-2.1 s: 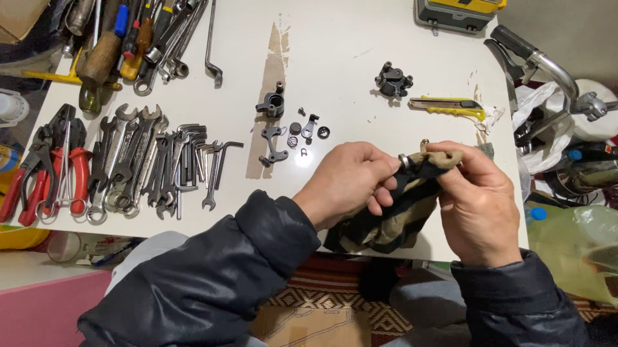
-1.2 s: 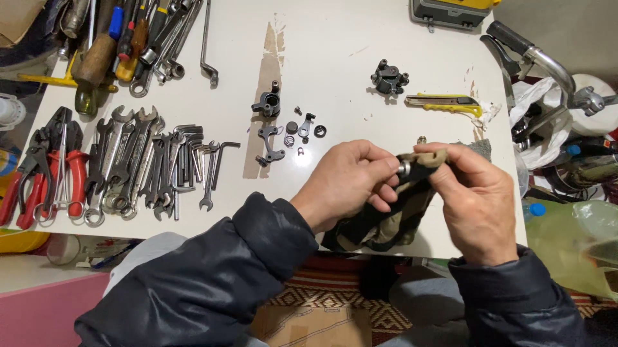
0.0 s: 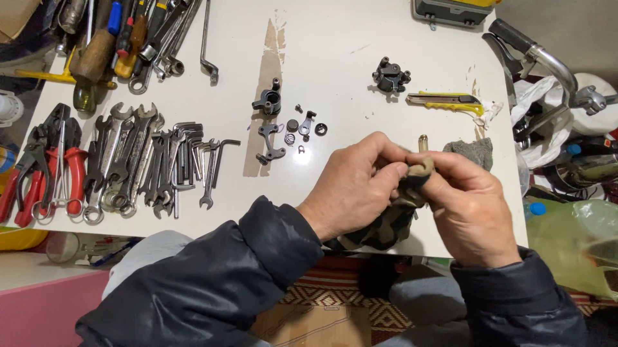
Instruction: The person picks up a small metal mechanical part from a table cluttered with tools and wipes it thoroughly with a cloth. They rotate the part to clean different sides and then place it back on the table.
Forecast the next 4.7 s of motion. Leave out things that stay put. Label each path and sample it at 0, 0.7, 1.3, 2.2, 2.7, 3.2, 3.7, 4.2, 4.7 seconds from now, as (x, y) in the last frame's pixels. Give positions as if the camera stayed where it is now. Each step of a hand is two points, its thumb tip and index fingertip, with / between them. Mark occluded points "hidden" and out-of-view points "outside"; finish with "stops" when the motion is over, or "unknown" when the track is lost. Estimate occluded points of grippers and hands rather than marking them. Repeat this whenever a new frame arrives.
camouflage cloth: (394, 212) (409, 211) (405, 212) (399, 213) (404, 209) (400, 214) (398, 212) (397, 210) (395, 206)
left hand: (402, 168)/(407, 167) (411, 184)/(408, 184) (405, 180)/(407, 177) (409, 177)/(411, 169) (408, 178)/(407, 174) (403, 176)/(414, 165) (404, 177)/(411, 161) (406, 184)/(411, 166) (405, 175)/(407, 158)
right hand: (421, 175)/(415, 157) (426, 160)/(434, 159) (423, 167)/(421, 162) (424, 176)/(421, 162) (440, 155)/(438, 150) (423, 174)/(420, 156) (421, 173)/(425, 161) (428, 164)/(433, 163) (433, 170)/(445, 152)

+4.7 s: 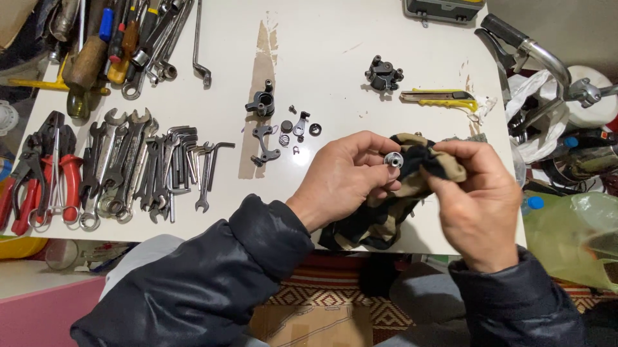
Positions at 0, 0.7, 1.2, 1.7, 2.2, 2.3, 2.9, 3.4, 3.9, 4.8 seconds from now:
small silver cylindrical metal part: (394, 160) (393, 162) (395, 163) (398, 167) (400, 167) (399, 164) (394, 173) (396, 175) (395, 169) (402, 168)
left hand: (397, 173)/(399, 156) (393, 176)/(403, 159) (396, 175)/(401, 159) (398, 179)/(402, 163) (411, 175)/(420, 166) (406, 170)/(411, 160) (404, 187)/(399, 157) (405, 191)/(402, 161) (404, 184)/(402, 157) (410, 184)/(405, 163)
right hand: (425, 167)/(436, 150) (411, 177)/(404, 158) (415, 184)/(411, 170) (417, 182)/(413, 172) (420, 177)/(414, 159) (415, 181)/(409, 162) (418, 190)/(411, 170) (421, 187)/(412, 168) (418, 183)/(411, 163) (427, 178)/(432, 155)

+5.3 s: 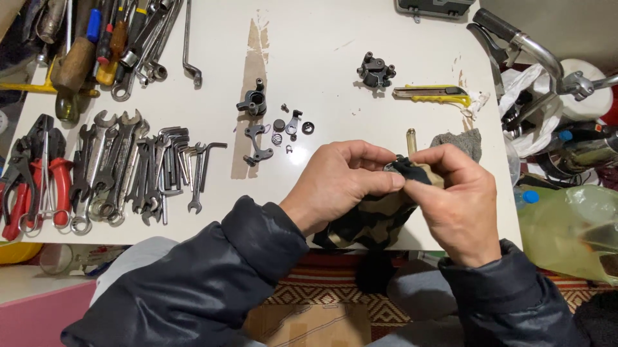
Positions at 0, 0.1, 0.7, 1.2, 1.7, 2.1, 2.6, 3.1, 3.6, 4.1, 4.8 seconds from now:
small silver cylindrical metal part: (390, 168) (390, 166) (391, 168) (388, 163) (386, 159) (384, 155) (386, 169) stops
camouflage cloth: (380, 210) (380, 211) (375, 212) (368, 213) (369, 214) (381, 201) (379, 211) (383, 220) (376, 208) stops
left hand: (401, 182)/(395, 163) (401, 181)/(395, 160) (393, 164)/(389, 155) (391, 162)/(388, 155) (387, 162)/(382, 154) (388, 166)/(393, 144) (399, 183)/(401, 162) (400, 200)/(398, 170) (391, 178)/(392, 154) (398, 185)/(393, 159) (393, 184)/(389, 157)
right hand: (406, 181)/(410, 166) (404, 180)/(411, 168) (408, 186)/(399, 168) (400, 180)/(389, 168) (411, 196)/(386, 179) (425, 172)/(423, 155) (405, 176)/(397, 156) (412, 178)/(398, 164) (411, 182)/(403, 158) (415, 183)/(403, 170) (411, 190)/(405, 171)

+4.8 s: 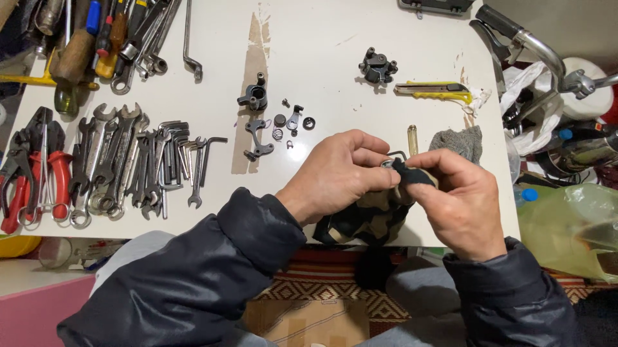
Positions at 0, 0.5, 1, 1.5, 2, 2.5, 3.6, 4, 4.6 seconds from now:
left hand: (394, 180)/(389, 153) (398, 186)/(391, 156) (395, 186)/(392, 156) (395, 174)/(396, 154) (394, 178)/(392, 150) (396, 179)/(398, 154) (399, 191)/(394, 162) (400, 193)/(394, 161) (391, 179)/(394, 151)
right hand: (411, 187)/(406, 168) (412, 187)/(404, 173) (410, 183)/(403, 170) (418, 183)/(417, 168) (412, 173)/(416, 163) (409, 175)/(405, 146) (417, 183)/(405, 166) (417, 182)/(406, 168) (412, 167)/(413, 155)

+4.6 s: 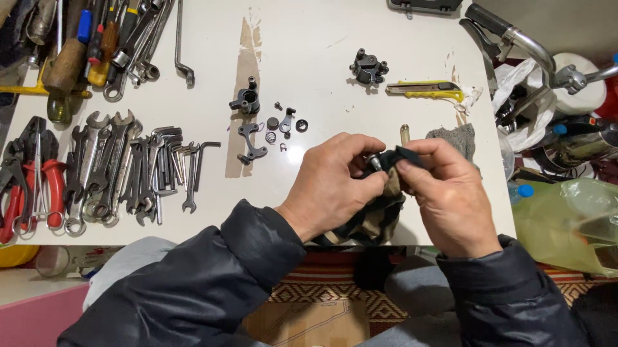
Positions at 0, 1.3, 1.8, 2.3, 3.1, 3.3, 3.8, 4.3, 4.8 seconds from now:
small silver cylindrical metal part: (375, 164) (377, 169) (385, 161) (382, 162) (387, 165) (383, 163) (385, 169) (386, 170) (383, 165)
camouflage cloth: (379, 205) (370, 209) (381, 194) (374, 205) (377, 201) (388, 191) (384, 202) (396, 190) (395, 190)
left hand: (380, 177)/(383, 150) (374, 178)/(381, 168) (376, 168)/(378, 163) (378, 172)/(380, 165) (379, 165)/(381, 168) (371, 157)/(379, 166) (377, 158)/(381, 173) (378, 164)/(382, 171) (373, 160)/(374, 169)
right hand: (402, 166)/(403, 153) (387, 185)/(392, 179) (422, 155)/(422, 147) (396, 177)/(394, 163) (408, 163)/(412, 151) (438, 146)/(443, 139) (416, 171)/(418, 147) (425, 150)/(428, 143) (425, 153)/(423, 140)

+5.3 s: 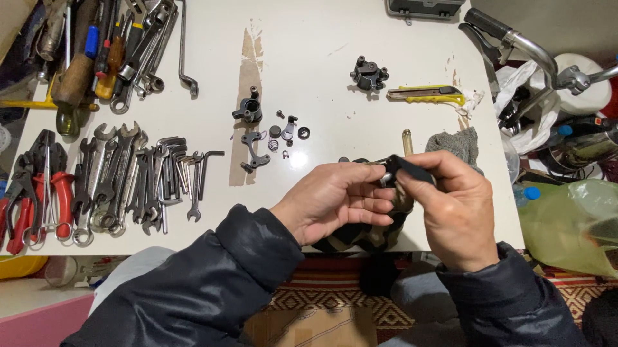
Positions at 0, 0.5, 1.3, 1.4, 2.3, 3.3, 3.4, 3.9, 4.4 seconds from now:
right hand: (401, 174)/(403, 164) (418, 163)/(421, 154) (417, 165)/(418, 155) (416, 166)/(419, 155) (417, 165)/(420, 155) (419, 167)/(420, 152) (419, 165)/(419, 154) (420, 163)/(419, 152) (411, 170)/(413, 153)

